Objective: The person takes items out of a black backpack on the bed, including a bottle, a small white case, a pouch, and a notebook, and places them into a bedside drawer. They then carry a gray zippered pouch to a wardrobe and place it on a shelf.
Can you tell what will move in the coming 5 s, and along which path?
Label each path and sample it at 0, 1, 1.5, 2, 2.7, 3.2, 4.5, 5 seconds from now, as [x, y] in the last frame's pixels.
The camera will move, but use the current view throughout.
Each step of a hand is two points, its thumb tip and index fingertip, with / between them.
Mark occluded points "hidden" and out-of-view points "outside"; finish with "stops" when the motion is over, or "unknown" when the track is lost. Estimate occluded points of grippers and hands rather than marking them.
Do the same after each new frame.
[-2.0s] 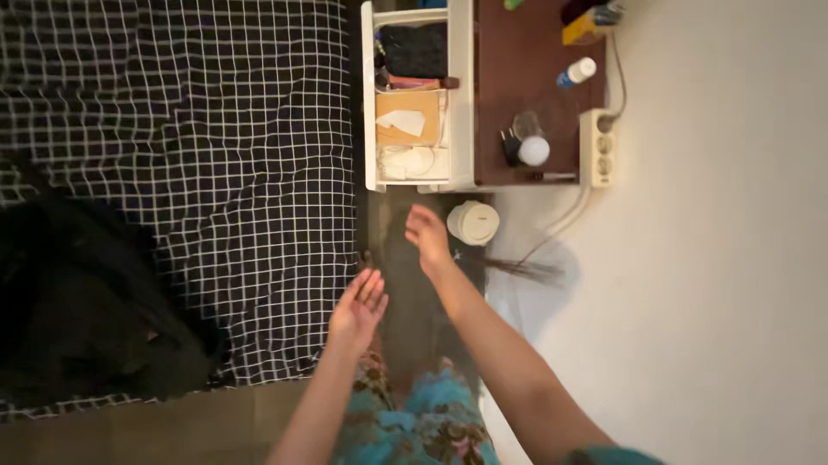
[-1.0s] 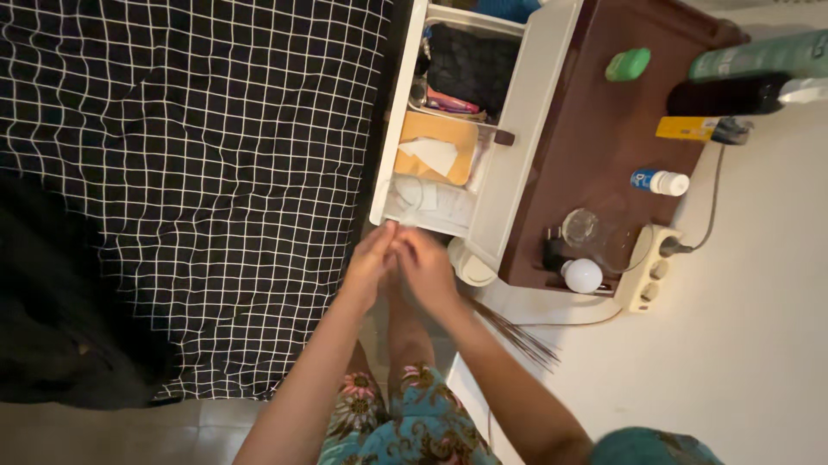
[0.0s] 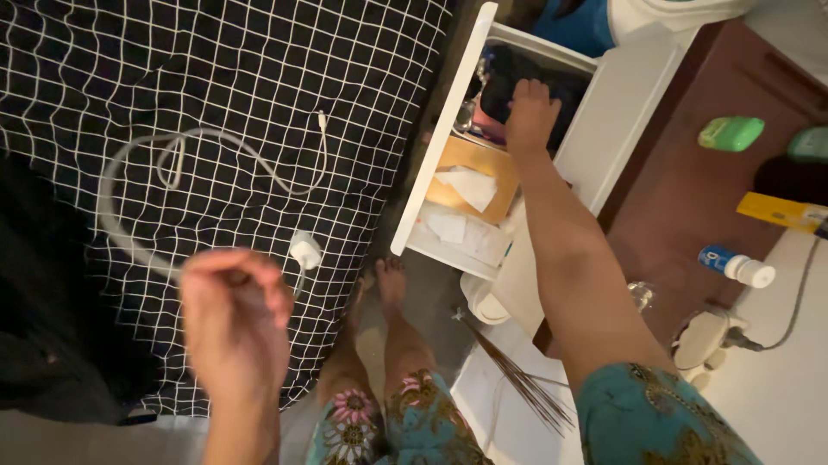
black geometric-pattern pouch: [524, 88] [253, 253] [213, 328] [218, 381] outside [140, 418] [115, 336] [115, 336]
white charger with cable: [303, 249] [322, 151] [317, 287] [254, 233] outside outside hidden hidden
white plastic drawer: [485, 152] [495, 149] [498, 158] [516, 173] stops
left hand: [199, 287]/[238, 272] [207, 267]/[246, 228] [169, 322]/[210, 272] [143, 355]/[188, 297] outside outside unknown
right hand: [508, 94]/[516, 82] [401, 156]/[403, 136] [435, 180]/[437, 168] [506, 209]/[516, 184] outside [135, 457]/[161, 403] unknown

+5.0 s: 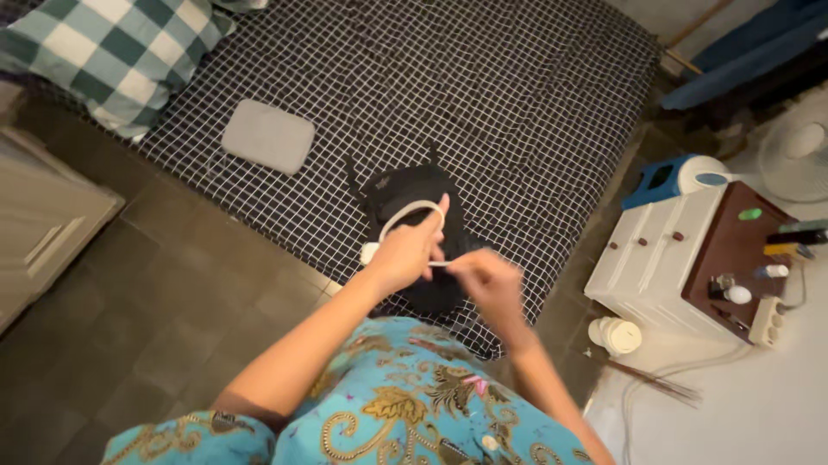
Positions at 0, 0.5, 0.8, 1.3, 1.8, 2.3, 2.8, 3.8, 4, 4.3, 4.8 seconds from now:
white charger with cable: [399, 232] [430, 184] [443, 277] [384, 232] [435, 232] [452, 263] [464, 284] [438, 238] [431, 212] [410, 222] hidden
left hand: [432, 241]/[447, 202] [451, 173]/[437, 110] [475, 240]/[501, 266] [426, 230]/[431, 194] [432, 205]/[456, 209] [468, 268]/[459, 290] [452, 252]/[449, 273] [408, 209]/[405, 191] [405, 216]/[405, 190] [407, 197]/[402, 196] [409, 201]/[405, 199]
right hand: [460, 270]/[455, 268] [455, 283]/[442, 294] [520, 206]/[515, 214] [523, 279]/[509, 279] [430, 303]/[422, 315] [482, 272]/[493, 257] [496, 270]/[462, 259] [454, 203]/[445, 211] [458, 179]/[446, 184] [422, 187]/[416, 194] [432, 175]/[444, 177]

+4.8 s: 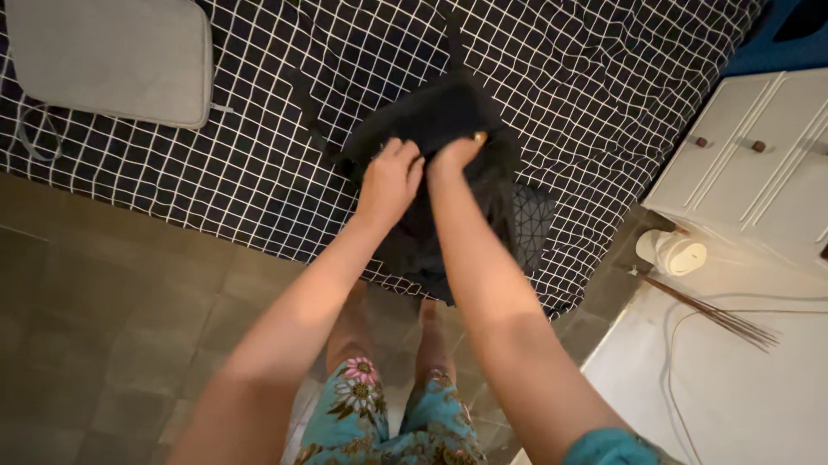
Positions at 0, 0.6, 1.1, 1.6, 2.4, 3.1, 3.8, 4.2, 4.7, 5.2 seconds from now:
black backpack: [424, 174] [435, 176] [435, 176] [435, 176] [435, 176] [435, 176] [435, 176] [435, 196] [443, 191] [427, 181]
white earbud case: hidden hidden [52, 215] [107, 183] outside outside [530, 358] [480, 199] [408, 144] [383, 173]
left hand: [425, 158]/[418, 156] [333, 198]/[343, 182] [155, 322]/[168, 297] outside/[12, 223] [39, 341]/[41, 279] outside [492, 339]/[494, 315] [418, 180]/[422, 160] [399, 124]/[400, 118] [348, 155]/[336, 123]
right hand: [460, 92]/[479, 88] [427, 176]/[428, 161] [191, 289]/[181, 286] [139, 193]/[98, 162] outside outside [529, 342]/[541, 311] [471, 187]/[486, 164] [390, 124]/[405, 111] [446, 208]/[447, 199]

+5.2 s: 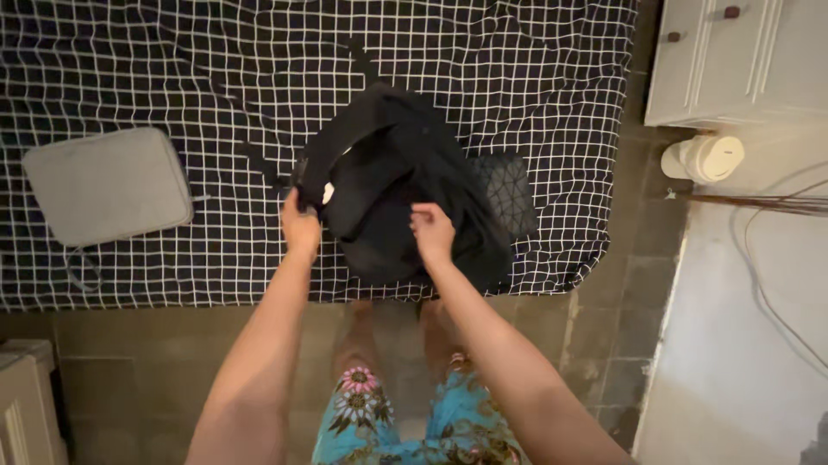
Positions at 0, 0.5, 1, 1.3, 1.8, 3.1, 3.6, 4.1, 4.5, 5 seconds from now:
black backpack: [395, 187] [401, 189] [393, 189] [397, 186] [397, 175] [407, 157] [420, 177] [424, 177] [436, 174] [394, 160]
black geometric-pattern pouch: [507, 194] [504, 196] [533, 186] [569, 197] [429, 219] hidden hidden hidden hidden hidden
left hand: [311, 193]/[291, 171] [378, 257]/[378, 240] [401, 244]/[407, 240] [332, 177]/[310, 177] [334, 171]/[345, 160] [428, 151]/[433, 138] [439, 190]/[438, 175] [347, 252]/[353, 235] [415, 227]/[417, 230] [331, 197]/[342, 205]
right hand: [411, 203]/[409, 195] [518, 220]/[524, 223] [550, 187]/[549, 182] [585, 228]/[590, 210] [439, 231]/[460, 209] [511, 188]/[500, 182] [379, 268]/[385, 263] [391, 263]/[384, 269] [436, 278]/[429, 282] [425, 250]/[418, 258]

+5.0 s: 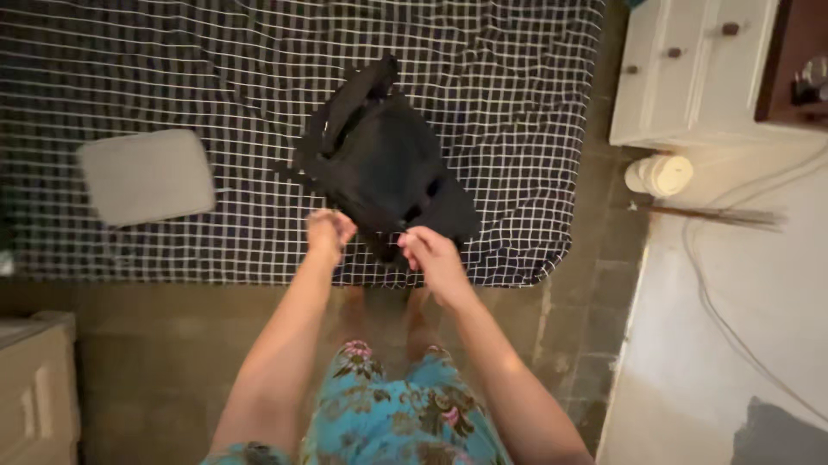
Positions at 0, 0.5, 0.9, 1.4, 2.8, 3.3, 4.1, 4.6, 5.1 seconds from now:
black backpack: [386, 165] [370, 155] [350, 163] [337, 176] [345, 219] [366, 235] [364, 235] [364, 236] [357, 235]
left hand: [333, 195]/[342, 202] [339, 185]/[351, 188] [279, 199]/[294, 186] [287, 206]/[271, 198] [413, 282]/[420, 268] [301, 229]/[304, 227] [342, 198]/[344, 189] [329, 189]/[330, 189] [388, 186]/[392, 176]
right hand: [408, 239]/[402, 246] [400, 215]/[394, 220] [408, 175]/[400, 170] [365, 201]/[370, 196] [281, 214]/[285, 201] [302, 188]/[299, 187] [356, 184]/[348, 182] [353, 189]/[355, 189] [400, 183]/[402, 178]

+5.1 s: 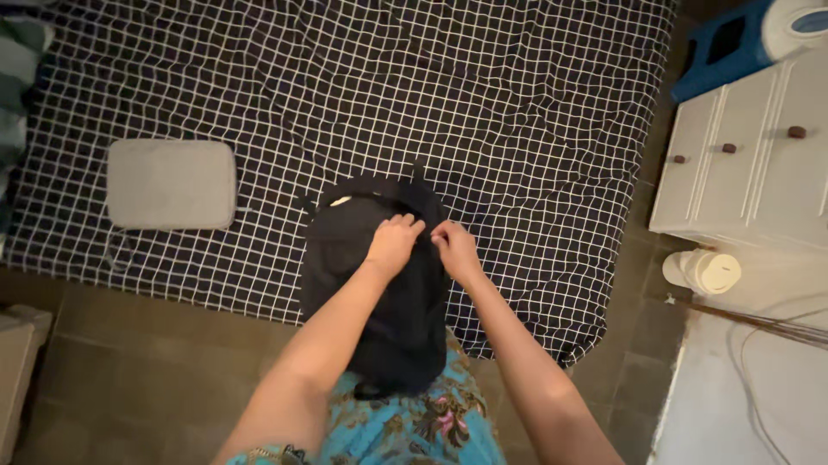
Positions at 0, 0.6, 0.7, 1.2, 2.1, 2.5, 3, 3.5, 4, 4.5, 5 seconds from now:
black backpack: [375, 282] [382, 286] [387, 285] [385, 292] [388, 290] [399, 248] [390, 254] stops
left hand: [418, 235]/[423, 225] [330, 222]/[327, 221] [338, 231]/[339, 231] [350, 212]/[343, 197] [351, 257]/[337, 251] [352, 211]/[344, 196] [355, 280]/[333, 262] [259, 343]/[320, 309] [191, 305]/[281, 270] [231, 293]/[307, 270] [355, 254]/[393, 250]
right hand: [431, 234]/[433, 229] [382, 185]/[373, 173] [321, 212]/[318, 192] [337, 197]/[342, 193] [427, 256]/[439, 260] [462, 214]/[451, 213] [433, 275]/[446, 253] [497, 306]/[476, 288] [559, 305]/[512, 273] [572, 309]/[525, 275] [493, 262]/[487, 247]

